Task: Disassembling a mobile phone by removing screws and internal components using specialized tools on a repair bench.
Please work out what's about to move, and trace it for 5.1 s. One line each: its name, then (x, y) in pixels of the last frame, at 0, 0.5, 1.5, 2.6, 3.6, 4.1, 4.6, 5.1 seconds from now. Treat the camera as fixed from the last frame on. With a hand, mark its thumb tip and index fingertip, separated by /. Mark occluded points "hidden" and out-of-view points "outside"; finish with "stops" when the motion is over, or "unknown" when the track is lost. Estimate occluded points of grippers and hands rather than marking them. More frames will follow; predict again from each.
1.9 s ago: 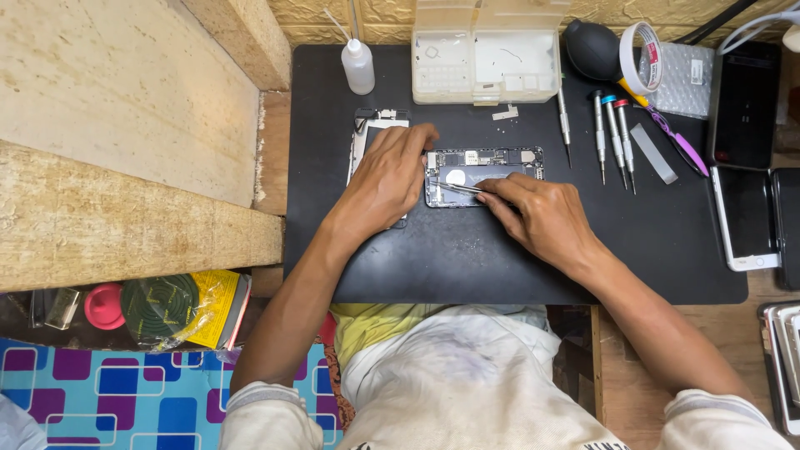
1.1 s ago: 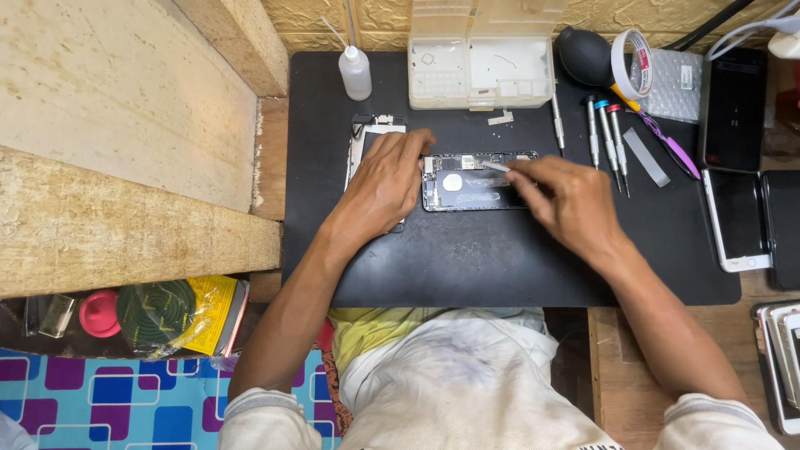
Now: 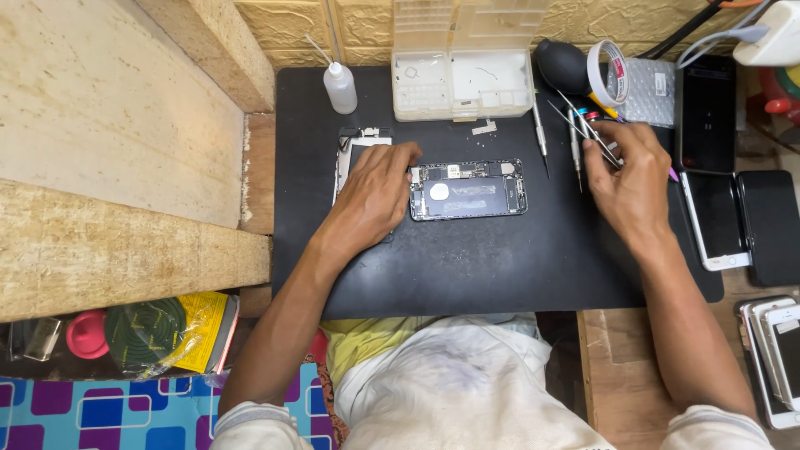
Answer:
opened phone chassis: (468, 190) (468, 190) (472, 201) (437, 199) (435, 181) stops
metal tweezers: (590, 131) (564, 124) (557, 140) stops
left hand: (400, 178)/(418, 163) (401, 178)/(420, 161) (438, 247)/(433, 183) (434, 259)/(417, 230) (436, 243)/(418, 215) stops
right hand: (592, 143)/(593, 127) (564, 135)/(574, 122) (516, 226)/(528, 195) (491, 161)/(488, 144) (447, 233)/(444, 226) (447, 230)/(448, 227) (446, 227)/(453, 228) (444, 234)/(442, 230)

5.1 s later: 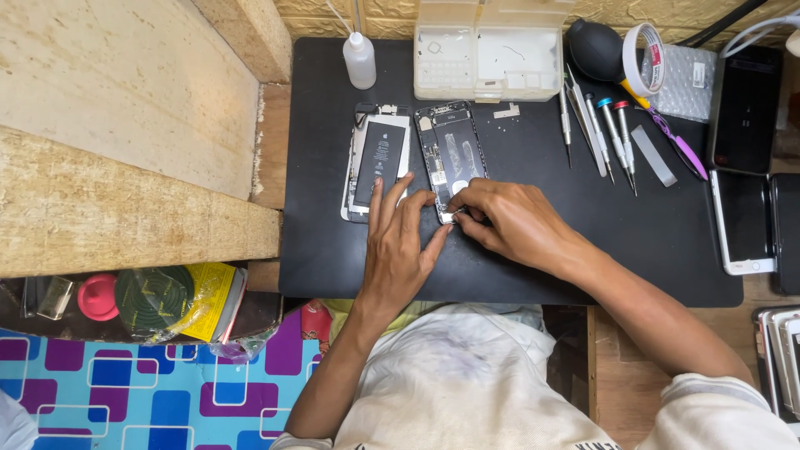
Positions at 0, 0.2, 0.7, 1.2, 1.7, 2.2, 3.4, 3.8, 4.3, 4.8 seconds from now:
opened phone chassis: (452, 161) (453, 162) (454, 162) (453, 162) (452, 162) (453, 161) (453, 163) (455, 171) (483, 209) (482, 206)
left hand: (449, 225)/(433, 196) (448, 225)/(432, 196) (446, 226)/(433, 195) (449, 226)/(433, 197) (449, 225)/(433, 196) (448, 225)/(434, 196) (433, 218)/(424, 191) (429, 217)/(419, 191) (447, 226)/(433, 185) (446, 224)/(435, 184)
right hand: (459, 219)/(457, 215) (454, 222)/(457, 217) (452, 218)/(460, 217) (458, 210)/(455, 205) (461, 218)/(461, 211) (462, 217)/(458, 212) (442, 211)/(488, 134) (445, 226)/(484, 138) (503, 225)/(504, 209) (483, 226)/(489, 225)

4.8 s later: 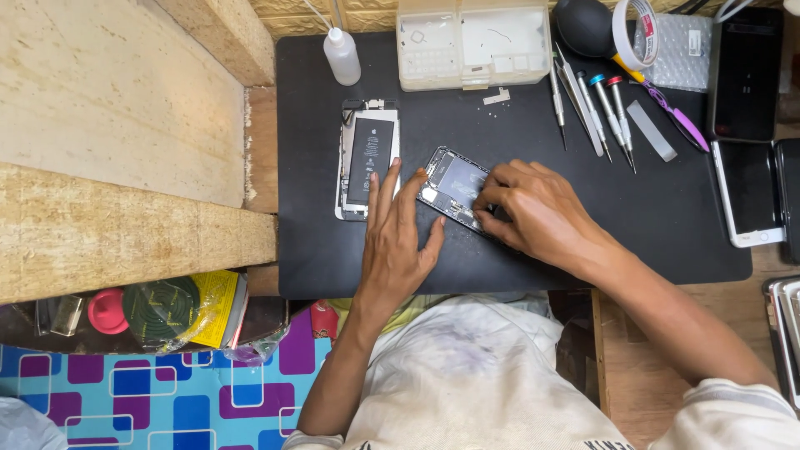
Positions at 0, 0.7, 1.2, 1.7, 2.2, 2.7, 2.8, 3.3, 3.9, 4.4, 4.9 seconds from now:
opened phone chassis: (476, 196) (477, 199) (496, 198) (481, 201) (483, 212) (476, 188) (473, 188) (467, 186) (469, 186) (474, 186) (482, 186)
left hand: (440, 217)/(426, 178) (439, 216)/(426, 178) (459, 240)/(445, 200) (520, 277)/(469, 171) (463, 255)/(464, 171) (447, 220)/(435, 164) (448, 224)/(433, 168) (445, 221)/(422, 163) (445, 221)/(418, 162) (443, 218)/(415, 163) (448, 218)/(422, 165)
right hand: (479, 216)/(485, 214) (490, 205)/(491, 181) (495, 251)/(535, 167) (542, 262)/(571, 168) (514, 223)/(504, 192) (485, 184)/(481, 177) (485, 181)/(480, 175) (480, 180)/(480, 177) (477, 180)/(478, 171) (425, 35)/(419, 23) (422, 38)/(414, 27)

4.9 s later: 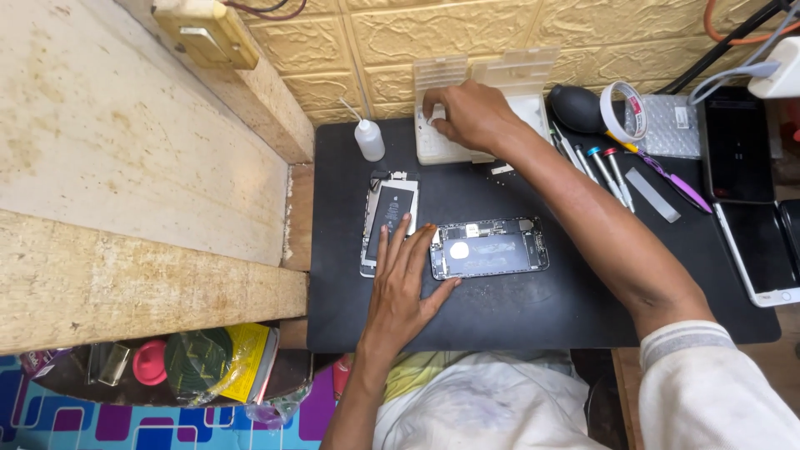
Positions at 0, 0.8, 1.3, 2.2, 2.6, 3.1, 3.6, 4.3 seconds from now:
SIM ejector pin: hidden hidden hidden (466, 171) (486, 218) (485, 221) (482, 224) (483, 218)
right hand: (435, 124)/(429, 116) (437, 124)/(444, 116) (437, 124)/(444, 119) (467, 167)/(467, 165) (488, 209)/(487, 203) (488, 213)/(487, 209) (484, 216)/(481, 212) (485, 209)/(481, 203)

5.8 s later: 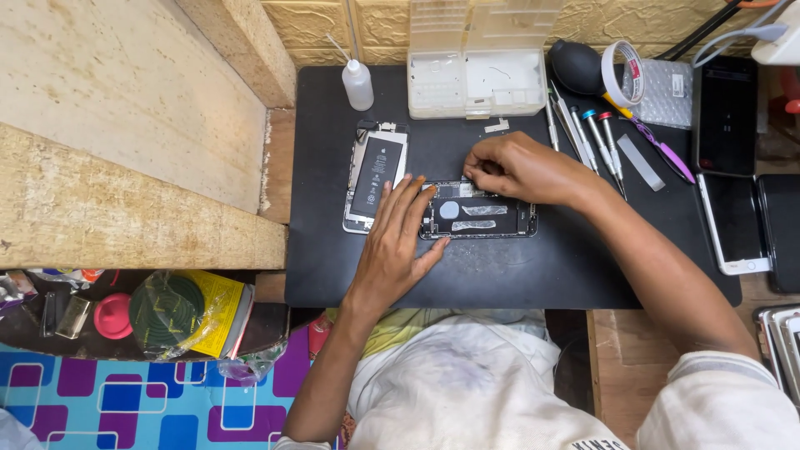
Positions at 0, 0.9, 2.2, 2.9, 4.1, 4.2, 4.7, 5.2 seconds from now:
opened phone chassis: (478, 210) (478, 209) (478, 209) (480, 206) (481, 204) (481, 204) (482, 203) (488, 195)
left hand: (449, 238)/(435, 188) (488, 284)/(481, 222) (514, 359)/(544, 324) (458, 238)/(442, 173) (457, 237)/(443, 201) (457, 237)/(443, 202) (457, 237)/(443, 198) (462, 224)/(442, 187)
right hand: (468, 175)/(476, 181) (543, 119)/(533, 115) (535, 176)/(530, 165) (516, 242)/(518, 171) (514, 234)/(520, 176) (514, 234)/(520, 176) (516, 234)/(523, 172) (605, 152)/(616, 135)

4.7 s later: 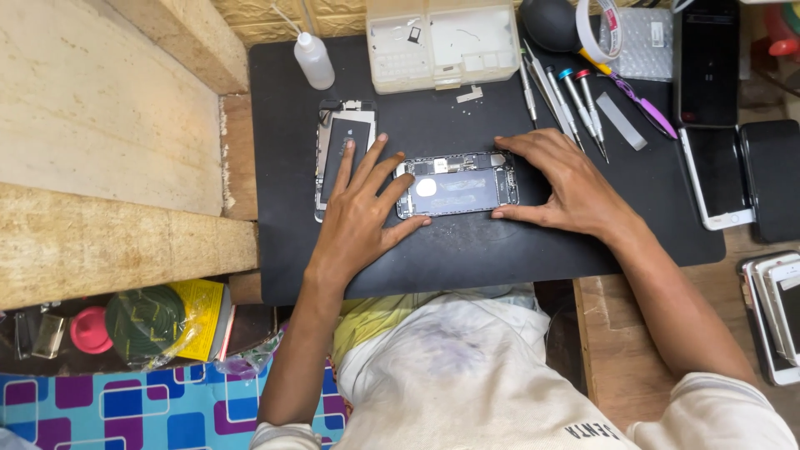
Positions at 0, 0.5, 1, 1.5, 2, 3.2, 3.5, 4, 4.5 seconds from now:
opened phone chassis: (455, 184) (459, 174) (461, 170) (462, 167) (464, 167) (455, 168) stops
blue-capped screwdriver: (580, 109) (580, 109) (580, 109) (580, 109) (580, 109) (438, 146) (432, 153) (419, 161) (419, 157)
left hand: (432, 221)/(413, 181) (436, 207)/(411, 170) (431, 202)/(400, 182) (431, 199)/(399, 184) (425, 199)/(398, 185) (417, 204)/(398, 170) stops
right hand: (493, 213)/(495, 145) (581, 116)/(592, 97) (598, 108)/(605, 92) (603, 105)/(609, 90) (603, 107)/(603, 94) (430, 160)/(454, 105) (423, 165)/(437, 118) (417, 172)/(423, 135) (422, 169)/(424, 128)

